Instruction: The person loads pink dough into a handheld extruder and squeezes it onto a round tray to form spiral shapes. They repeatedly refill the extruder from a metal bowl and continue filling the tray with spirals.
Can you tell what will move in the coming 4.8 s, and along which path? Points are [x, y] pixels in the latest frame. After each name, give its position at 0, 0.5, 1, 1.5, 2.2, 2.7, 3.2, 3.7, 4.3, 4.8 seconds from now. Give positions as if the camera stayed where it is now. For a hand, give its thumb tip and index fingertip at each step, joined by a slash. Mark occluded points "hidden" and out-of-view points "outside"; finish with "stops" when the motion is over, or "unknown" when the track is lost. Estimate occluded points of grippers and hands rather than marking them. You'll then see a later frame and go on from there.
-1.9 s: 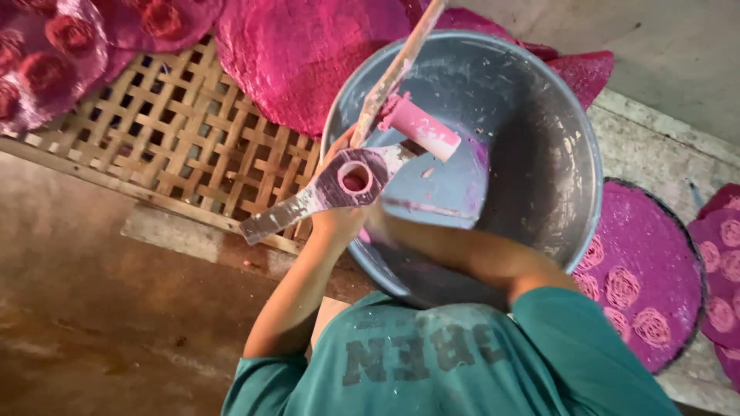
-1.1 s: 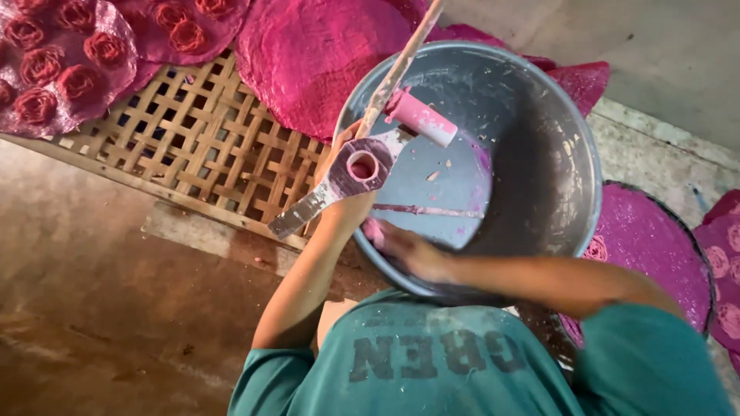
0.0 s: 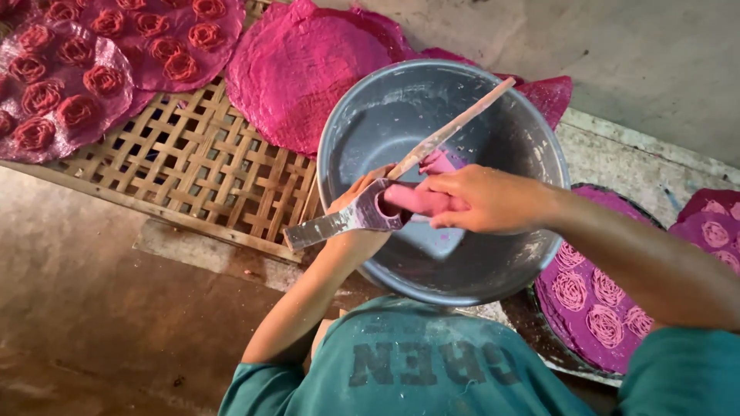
wooden extruder handle with barrel: [379, 206] [377, 204] [374, 195] [365, 163] [581, 271] [723, 333] [688, 308] [709, 308] [682, 295] [645, 313]
wooden extruder handle with plunger: [437, 144] [440, 138] [436, 147] [409, 93] outside outside outside outside [734, 315] [694, 305]
pink dough log: [422, 201] [399, 202] [394, 190] [423, 230] stops
round dark-rimmed woven tray: [601, 283] [601, 283] [601, 283] [601, 283] [601, 283] [601, 283] [601, 283] [558, 274] [609, 280] outside
round magenta mesh sheet: [604, 277] [604, 277] [604, 277] [604, 277] [604, 277] [604, 277] [604, 277] [561, 273] [611, 281] outside
left hand: [404, 204]/[396, 171] [412, 207]/[403, 174] [398, 208]/[392, 180] [388, 169]/[381, 145] [579, 307]/[606, 290] outside [689, 340]/[691, 316] [544, 192]/[536, 177] [536, 295]/[517, 267] [614, 222]/[656, 214]
right hand: [438, 226]/[426, 204] [419, 197]/[408, 188] [396, 211]/[382, 197] [449, 220]/[435, 191] outside outside outside/[733, 326] [706, 382]/[707, 336] [697, 368]/[692, 329] [718, 336]/[658, 351]

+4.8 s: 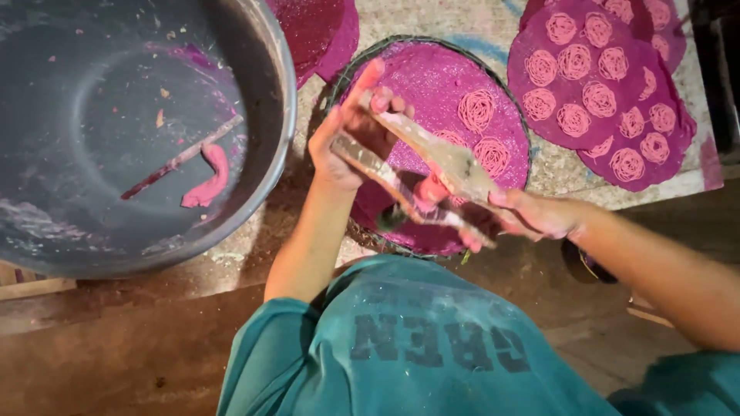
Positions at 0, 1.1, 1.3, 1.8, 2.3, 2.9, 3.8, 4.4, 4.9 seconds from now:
wooden extruder handle with barrel: [410, 199] [391, 143] [395, 155] [390, 138] [413, 118] [397, 121] [396, 116] [400, 101] [432, 100]
wooden extruder handle with plunger: [453, 168] [421, 127] [425, 137] [418, 123] [448, 103] [420, 103] [419, 100] [416, 81] [454, 78]
left hand: [327, 110]/[376, 75] [303, 52]/[328, 62] [310, 73]/[333, 79] [330, 87]/[360, 92] [378, 157]/[357, 120] [314, 42]/[338, 59] [312, 40]/[336, 55] [370, 111]/[375, 92] [373, 5]/[388, 11]
right hand: [488, 188]/[455, 218] [459, 155]/[461, 184] [465, 160]/[465, 197] [459, 146]/[444, 157] [488, 134]/[462, 157] [454, 115]/[456, 151] [454, 109]/[458, 142] [454, 98]/[452, 97] [489, 93]/[477, 129]

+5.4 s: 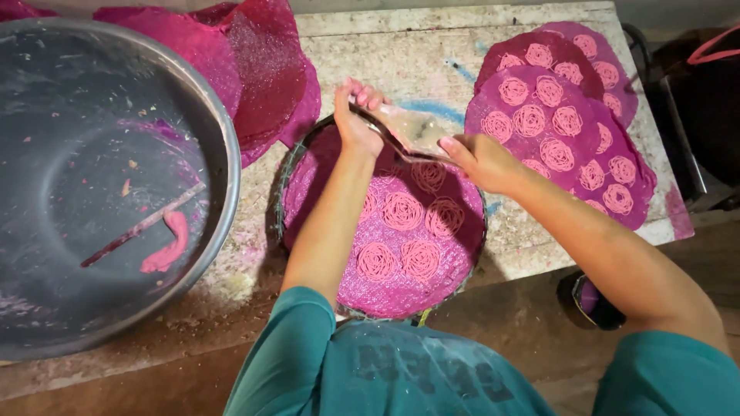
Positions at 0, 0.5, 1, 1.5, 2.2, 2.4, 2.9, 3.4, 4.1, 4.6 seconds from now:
wooden extruder handle with barrel: [402, 148] [404, 133] [405, 130] [416, 107] [412, 268] [300, 239] [254, 268] [161, 343] outside outside
wooden extruder handle with plunger: [416, 131] [418, 118] [416, 116] [447, 90] [451, 339] [480, 322] [276, 181] [145, 245] outside outside
pink dough spiral: hidden [394, 166] [394, 166] [394, 166] [394, 166] [394, 166] [394, 166] [398, 142] [408, 165] [347, 125]
left hand: [344, 78]/[352, 93] [346, 61]/[354, 77] [353, 50]/[358, 68] [428, 131]/[432, 92] [390, 309]/[409, 291] [312, 261]/[324, 242] [285, 279]/[291, 264] [194, 350]/[199, 308] [14, 399]/outside outside
right hand: [442, 141]/[446, 157] [446, 131]/[446, 135] [443, 127]/[443, 136] [499, 107]/[495, 107] [505, 320]/[488, 296] [525, 304]/[511, 270] [382, 162]/[354, 136] [407, 147]/[400, 137] [403, 178]/[399, 167] [346, 124]/[338, 125]

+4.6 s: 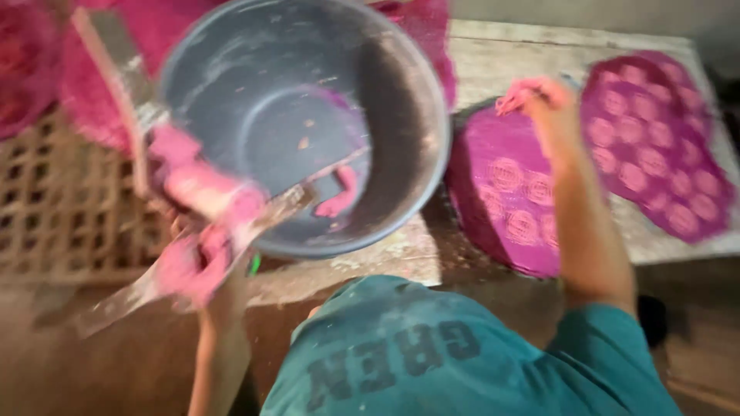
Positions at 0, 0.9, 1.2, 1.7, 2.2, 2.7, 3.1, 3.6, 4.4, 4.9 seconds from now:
wooden extruder handle with barrel: [197, 263] [212, 198] [213, 199] [229, 195] [218, 187] [196, 182] [186, 168] [207, 156] [372, 191] [494, 211]
wooden extruder handle with plunger: [173, 162] [188, 115] [193, 120] [214, 109] [213, 100] [158, 90] [131, 75] [160, 59] [442, 113] [537, 247]
pink dough log: [341, 196] [341, 196] [309, 214] [304, 207] stops
thin dough-stained stick: [330, 169] [330, 169] [330, 169] [330, 169] [310, 176] [297, 181] [300, 155] [297, 140] [304, 173] [308, 190]
pink dough spiral: [515, 99] hidden hidden [274, 194] hidden hidden hidden hidden hidden hidden
left hand: [241, 248]/[231, 225] [233, 194]/[195, 169] [238, 198]/[196, 170] [255, 201]/[224, 169] [241, 196]/[186, 151] [211, 175]/[160, 142] [210, 165]/[156, 137] [217, 149]/[127, 107] [377, 214]/[382, 194] [526, 261]/[535, 225]
right hand: [519, 97]/[511, 97] [325, 179]/[335, 168] [305, 224]/[289, 193] [297, 203]/[261, 185] [224, 215]/[214, 181] [309, 170]/[285, 174] [343, 174]/[327, 163] [316, 176]/[298, 157] [408, 145]/[396, 113] [545, 265]/[550, 243]

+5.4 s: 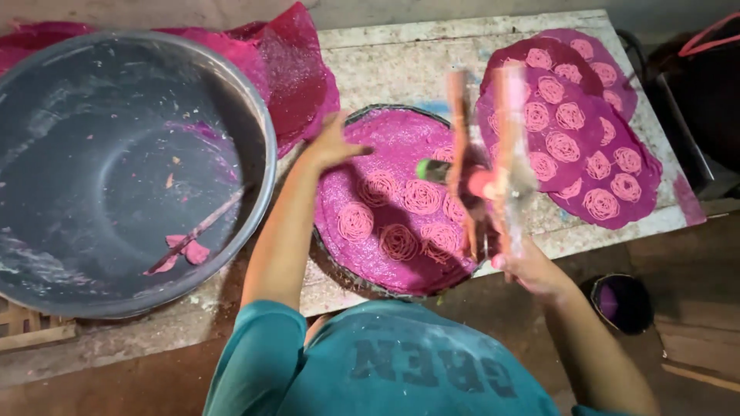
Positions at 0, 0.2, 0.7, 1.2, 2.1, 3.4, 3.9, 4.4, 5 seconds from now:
wooden extruder handle with barrel: [462, 173] [504, 180] [467, 173] [380, 229] [366, 192] [384, 157] [415, 158] [367, 184] [365, 186]
wooden extruder handle with plunger: [509, 173] [551, 182] [504, 172] [413, 203] [390, 171] [409, 147] [442, 145] [386, 165] [380, 167]
round dark-rimmed woven tray: [402, 202] [401, 207] [409, 193] [402, 180] [402, 180] [402, 180] [395, 193] stops
round magenta mesh sheet: [405, 200] [403, 205] [412, 191] [405, 178] [405, 178] [405, 178] [396, 191] [394, 180] [394, 180]
left hand: [376, 154]/[359, 111] [345, 165]/[331, 146] [347, 237]/[317, 218] [303, 166]/[354, 134] [293, 128]/[312, 133] [350, 194]/[345, 172] [318, 220]/[293, 191] [283, 124]/[307, 139] [283, 132]/[303, 146]
right hand: [498, 265]/[501, 211] [511, 263]/[507, 250] [485, 247]/[484, 212] [463, 234]/[421, 250] [429, 188]/[439, 228] [442, 169]/[435, 186] [476, 168]/[455, 198] [421, 176]/[430, 209] [418, 173]/[434, 206]

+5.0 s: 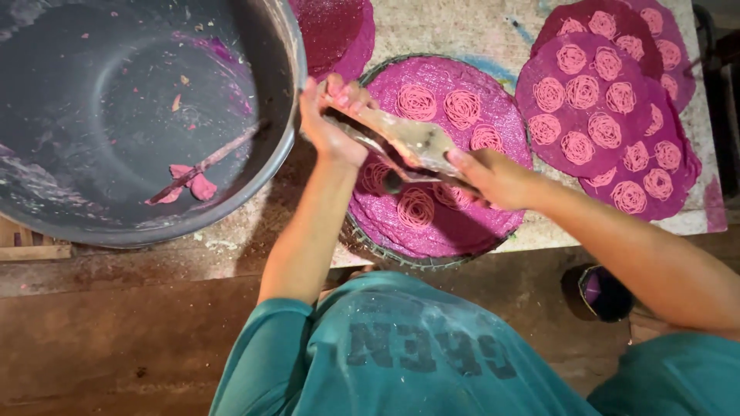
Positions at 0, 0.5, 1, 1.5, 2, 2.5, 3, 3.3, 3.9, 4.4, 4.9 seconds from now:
wooden extruder handle with barrel: [400, 162] [409, 161] [412, 147] [454, 49] [460, 67] [464, 63] [464, 63] [464, 63] [464, 63] [469, 62] [314, 197]
wooden extruder handle with plunger: [419, 142] [426, 144] [429, 133] [460, 34] [469, 60] [468, 56] [468, 56] [468, 56] [468, 56] [480, 53] [354, 173]
round magenta mesh sheet: [434, 157] [434, 157] [434, 157] [434, 157] [426, 182] [416, 181] [431, 182] [478, 180] [596, 186] stops
left hand: [310, 80]/[331, 100] [322, 80]/[341, 101] [362, 122]/[382, 126] [322, 194]/[326, 179] [333, 190]/[322, 174] [319, 187]/[304, 173] [319, 174]/[311, 168] [388, 140]/[380, 130] [513, 132]/[512, 118] [397, 221]/[394, 205] [307, 248]/[285, 210]
right hand: [455, 153]/[464, 191] [461, 153]/[470, 185] [458, 149]/[449, 148] [470, 58]/[485, 63] [481, 79]/[492, 57] [481, 151]/[492, 137] [496, 143]/[502, 136] [550, 153]/[555, 151] [646, 198]/[674, 190] [476, 82]/[487, 48] [423, 186]/[411, 175]

